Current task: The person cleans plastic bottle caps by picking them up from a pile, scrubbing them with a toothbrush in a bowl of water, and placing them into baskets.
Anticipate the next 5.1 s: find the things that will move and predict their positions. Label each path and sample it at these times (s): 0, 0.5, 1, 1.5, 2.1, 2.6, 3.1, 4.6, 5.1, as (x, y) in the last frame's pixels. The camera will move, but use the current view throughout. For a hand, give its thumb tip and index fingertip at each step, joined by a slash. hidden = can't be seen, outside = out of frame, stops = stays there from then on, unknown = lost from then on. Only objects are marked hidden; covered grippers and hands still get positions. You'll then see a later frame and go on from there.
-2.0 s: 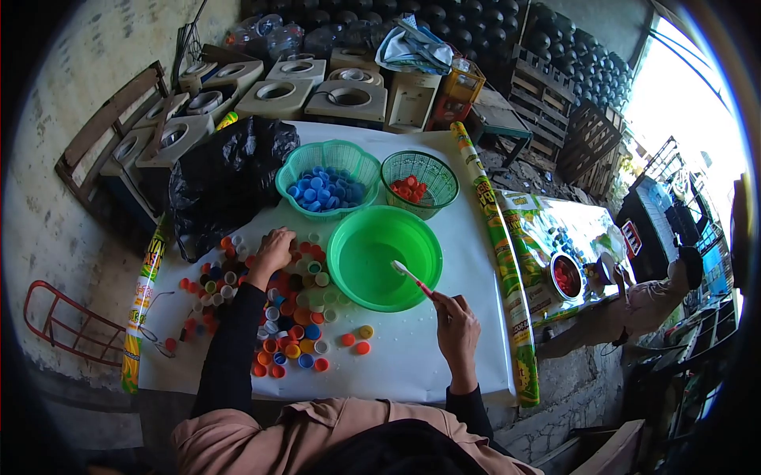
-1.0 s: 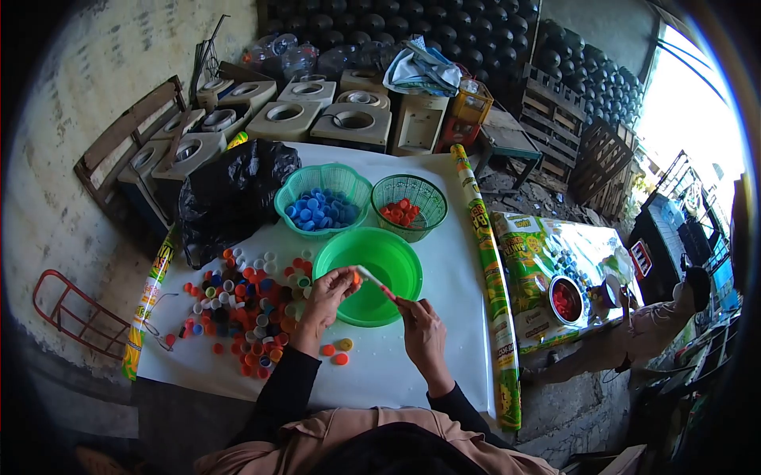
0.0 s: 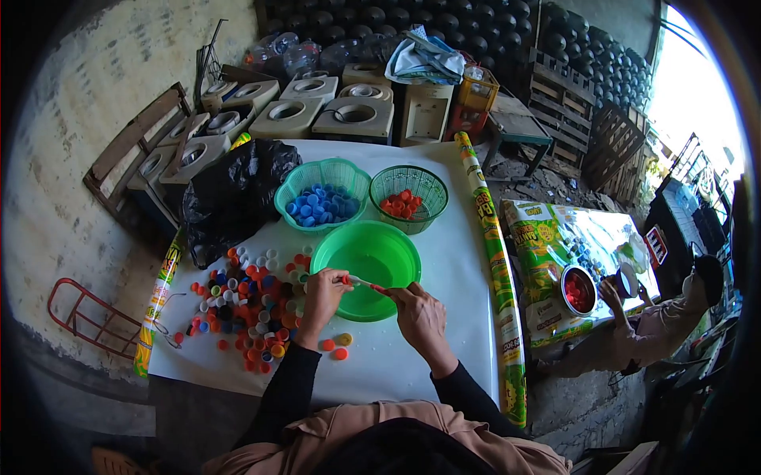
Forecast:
red and white toothbrush: (376, 287) (384, 278) (392, 287) (400, 289) (411, 297) (415, 296) (412, 294) (386, 282) (385, 286)
orange bottle cap: (345, 280) (348, 279) (348, 278) (358, 275) (358, 276) (392, 206) hidden hidden hidden
left hand: (349, 286)/(347, 273) (355, 282)/(349, 277) (356, 274)/(353, 276) (358, 266)/(359, 268) (361, 281)/(357, 270) (394, 210)/(389, 195) (295, 222)/(290, 218) (353, 267)/(359, 263) (356, 284)/(353, 268)
right hand: (397, 297)/(388, 291) (402, 289)/(394, 285) (411, 296)/(407, 293) (417, 303)/(413, 296) (427, 313)/(426, 305) (430, 313)/(428, 305) (428, 312)/(427, 303) (404, 299)/(400, 293) (406, 295)/(400, 290)

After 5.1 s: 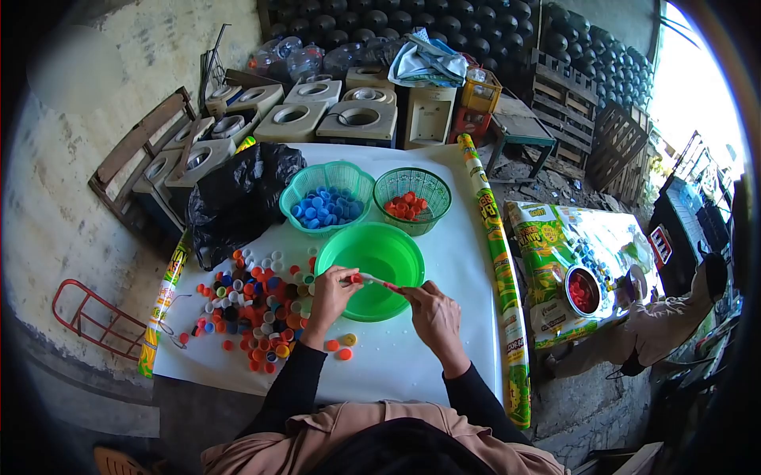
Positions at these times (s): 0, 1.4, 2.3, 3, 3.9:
orange bottle cap: (356, 278) (358, 277) (356, 268) stops
left hand: (360, 285)/(357, 269) (356, 265)/(360, 267) (355, 266)/(356, 263) (355, 257)/(357, 262) (362, 264)/(356, 258)
right hand: (410, 295)/(404, 290) (407, 296)/(402, 290) (402, 287)/(397, 283) (403, 282)/(399, 279) (416, 287)/(408, 281)

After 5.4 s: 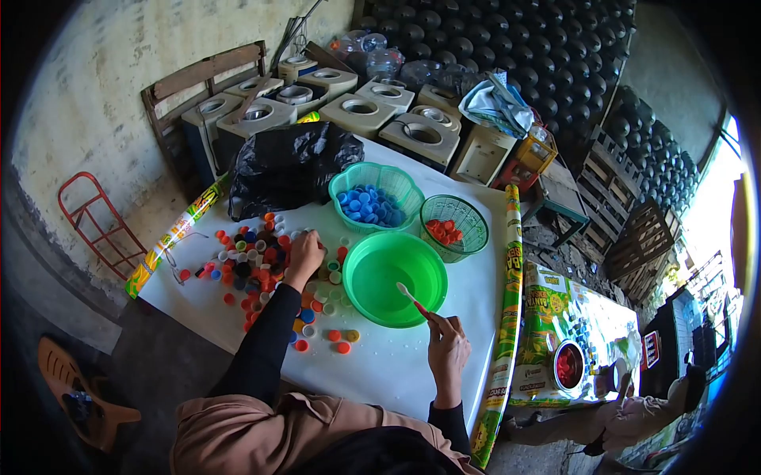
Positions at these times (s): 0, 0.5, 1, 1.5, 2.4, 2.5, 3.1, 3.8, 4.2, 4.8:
red and white toothbrush: (419, 306) (417, 294) (421, 294) (411, 294) (420, 299) (421, 306) (429, 313) (426, 310) (425, 311) (413, 291)
orange bottle cap: hidden (391, 277) (382, 281) (381, 278) (389, 279) (389, 281) (406, 264) hidden hidden hidden
left hand: (320, 245)/(317, 240) (387, 272)/(393, 268) (388, 288)/(386, 276) (384, 287)/(385, 274) (390, 272)/(394, 272) (390, 278)/(390, 273) (410, 270)/(409, 258) (337, 238)/(336, 235) (327, 255)/(330, 255) (353, 257)/(357, 248)
right hand: (433, 322)/(432, 317) (428, 315)/(428, 307) (435, 307)/(434, 302) (423, 308)/(421, 304) (431, 317)/(430, 313) (432, 321)/(431, 317) (438, 330)/(438, 325) (436, 329)/(437, 321) (437, 331)/(437, 322) (425, 302)/(422, 295)

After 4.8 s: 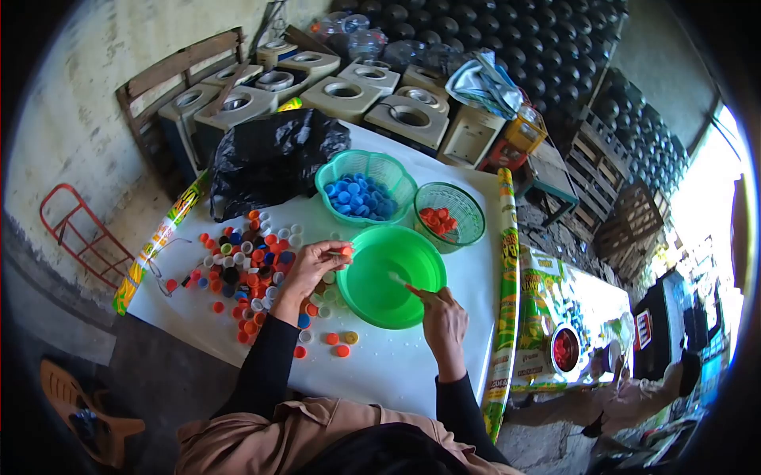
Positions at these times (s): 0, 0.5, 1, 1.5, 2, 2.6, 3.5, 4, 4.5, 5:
red and white toothbrush: (413, 290) (425, 300) (417, 304) (428, 298) (411, 302) (418, 302) (434, 307) (432, 310) (418, 298) (412, 301)
orange bottle cap: (346, 252) (385, 272) (386, 278) (378, 278) (377, 278) (381, 280) (418, 248) hidden hidden hidden
orange bottle cap: (336, 251) (336, 251) (336, 251) (336, 251) (336, 251) (336, 251) (336, 251) (336, 251) (336, 251) (369, 274)
left hand: (347, 258)/(350, 247) (389, 277)/(391, 267) (392, 288)/(394, 273) (382, 287)/(386, 270) (381, 289)/(387, 271) (385, 290)/(385, 275) (420, 257)/(429, 241) (340, 221)/(340, 214) (312, 241)/(315, 240) (370, 281)/(357, 274)
right hand: (426, 301)/(422, 294) (434, 319)/(432, 312) (434, 320)/(430, 314) (440, 313)/(436, 306) (428, 315)/(424, 309) (435, 317)/(432, 312) (445, 323)/(442, 318) (444, 326)/(443, 321) (430, 307)/(422, 300) (425, 320)/(424, 311)

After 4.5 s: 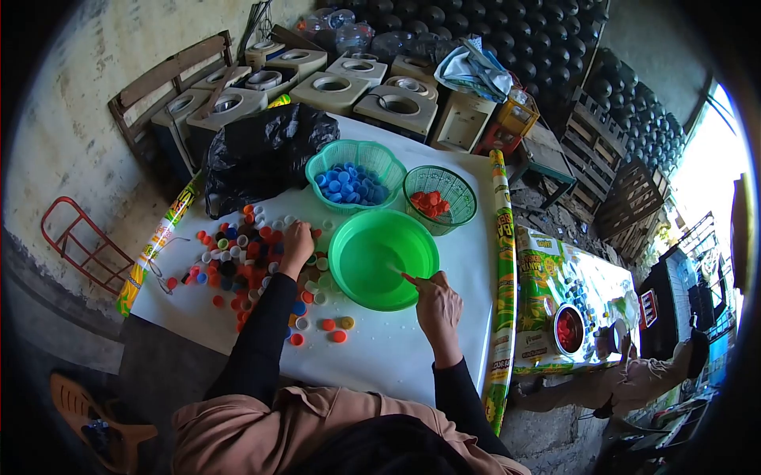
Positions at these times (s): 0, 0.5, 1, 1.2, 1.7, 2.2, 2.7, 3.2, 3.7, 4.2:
red and white toothbrush: (410, 279) (403, 281) (417, 282) (405, 292) (406, 292) (412, 290) (417, 293) (421, 293) (421, 291) (413, 280)
orange bottle cap: (316, 233) (357, 257) (377, 268) (376, 272) (374, 273) (380, 271) (381, 268) (422, 211) hidden hidden
left hand: (306, 231)/(308, 230) (361, 264)/(349, 258) (380, 279)/(375, 266) (380, 282)/(380, 268) (374, 282)/(379, 265) (381, 279)/(382, 265) (383, 268)/(378, 265) (422, 210)/(426, 204) (327, 230)/(328, 229) (314, 255)/(316, 255)
right hand: (422, 287)/(415, 280) (417, 299)/(416, 291) (428, 301)/(426, 294) (420, 307)/(417, 300) (425, 306)/(421, 300) (428, 307)/(425, 301) (430, 310)/(428, 303) (434, 311)/(433, 304) (434, 310)/(433, 301) (429, 296)/(430, 287)

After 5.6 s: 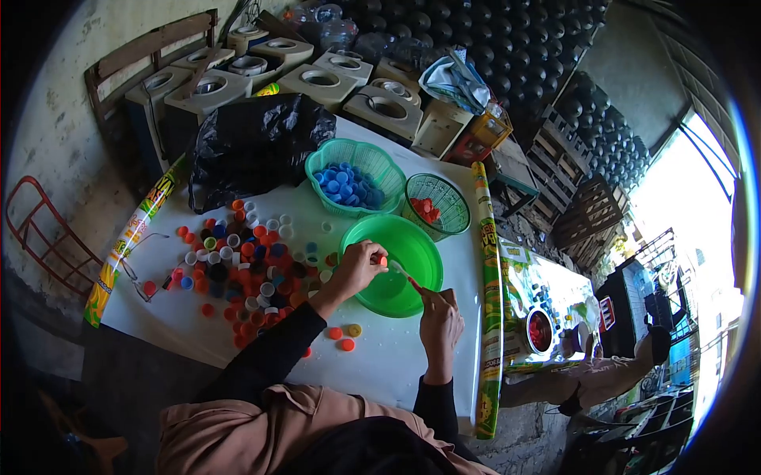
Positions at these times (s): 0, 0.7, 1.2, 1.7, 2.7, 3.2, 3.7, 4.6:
red and white toothbrush: (414, 283) (410, 289) (405, 288) (404, 287) (413, 300) stops
orange bottle cap: (382, 261) (381, 265) (378, 263) (378, 263) (432, 202) hidden hidden hidden
left hand: (385, 268)/(384, 257) (382, 271)/(379, 262) (383, 265)/(380, 258) (381, 269)/(380, 260) (435, 209)/(435, 195) (323, 242)/(324, 237) (301, 254)/(311, 248) (306, 253)/(319, 244)
right hand: (426, 296)/(425, 291) (420, 299)/(418, 294) (418, 298)/(416, 291) (417, 305)/(416, 300) (424, 320)/(423, 312) stops

